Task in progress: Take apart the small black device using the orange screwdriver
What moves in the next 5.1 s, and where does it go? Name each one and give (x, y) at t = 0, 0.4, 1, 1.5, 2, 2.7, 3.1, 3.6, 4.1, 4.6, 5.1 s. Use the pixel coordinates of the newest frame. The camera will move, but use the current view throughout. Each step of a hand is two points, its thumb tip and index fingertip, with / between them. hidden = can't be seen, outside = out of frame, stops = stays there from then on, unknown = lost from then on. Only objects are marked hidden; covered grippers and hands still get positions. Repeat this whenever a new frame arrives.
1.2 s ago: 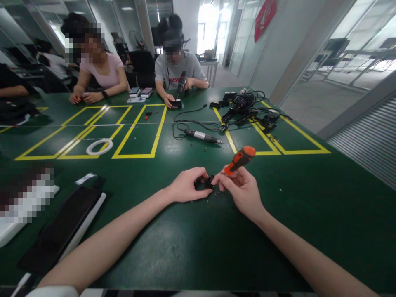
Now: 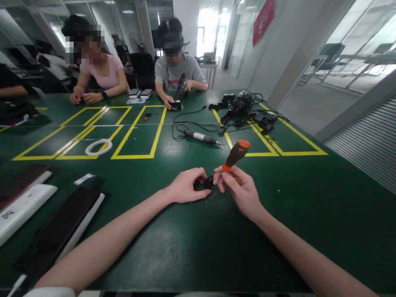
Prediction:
orange and black screwdriver: (231, 160) (229, 162) (229, 165) (230, 167) (233, 173) (231, 167) (234, 169) (236, 172) (239, 168) (234, 171) (238, 168)
right hand: (222, 173)/(216, 175) (220, 173)/(217, 180) (218, 175)/(217, 176) (219, 177)/(219, 177) (215, 180)/(219, 183) (220, 175)/(218, 180) (216, 177)/(220, 181) (218, 179)/(222, 184) (218, 176)/(224, 182) stops

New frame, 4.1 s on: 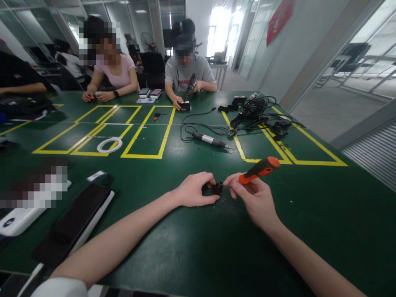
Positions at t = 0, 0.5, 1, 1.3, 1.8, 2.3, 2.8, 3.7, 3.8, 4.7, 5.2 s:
orange and black screwdriver: (250, 175) (245, 178) (249, 175) (245, 168) (246, 173) (266, 205) (240, 168) (257, 176) (255, 175) (250, 180) (252, 178)
right hand: (228, 182)/(233, 187) (229, 184)/(229, 184) (231, 183)/(232, 186) (233, 180)/(228, 174) (228, 182)/(229, 174) (235, 180)/(237, 183) (243, 165)/(234, 178) (240, 181)/(238, 174) (239, 180)/(237, 172) (232, 183)/(229, 178) (235, 182)/(231, 180)

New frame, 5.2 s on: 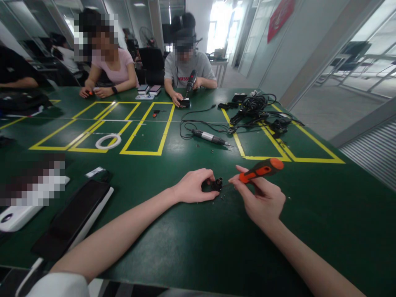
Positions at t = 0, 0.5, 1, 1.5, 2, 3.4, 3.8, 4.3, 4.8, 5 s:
orange and black screwdriver: (251, 174) (253, 168) (245, 164) (242, 170) (240, 169) (244, 169) (244, 167) (242, 166) (248, 164) (248, 166)
right hand: (234, 178)/(230, 176) (233, 176)/(228, 177) (231, 176)/(229, 176) (232, 178)/(226, 174) (227, 180)/(229, 178) (230, 179)/(228, 176) (230, 178)/(226, 176) (231, 178)/(227, 175) (230, 176)/(229, 176) (226, 177)/(232, 180)

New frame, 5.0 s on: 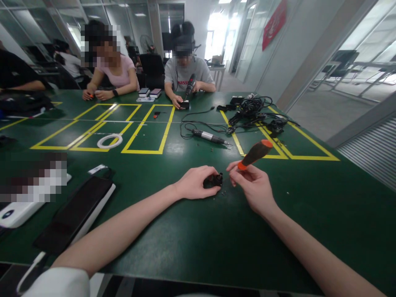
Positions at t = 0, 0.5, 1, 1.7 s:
right hand: (226, 172)/(232, 176) (228, 171)/(230, 176) (229, 173)/(231, 174) (232, 170)/(227, 168)

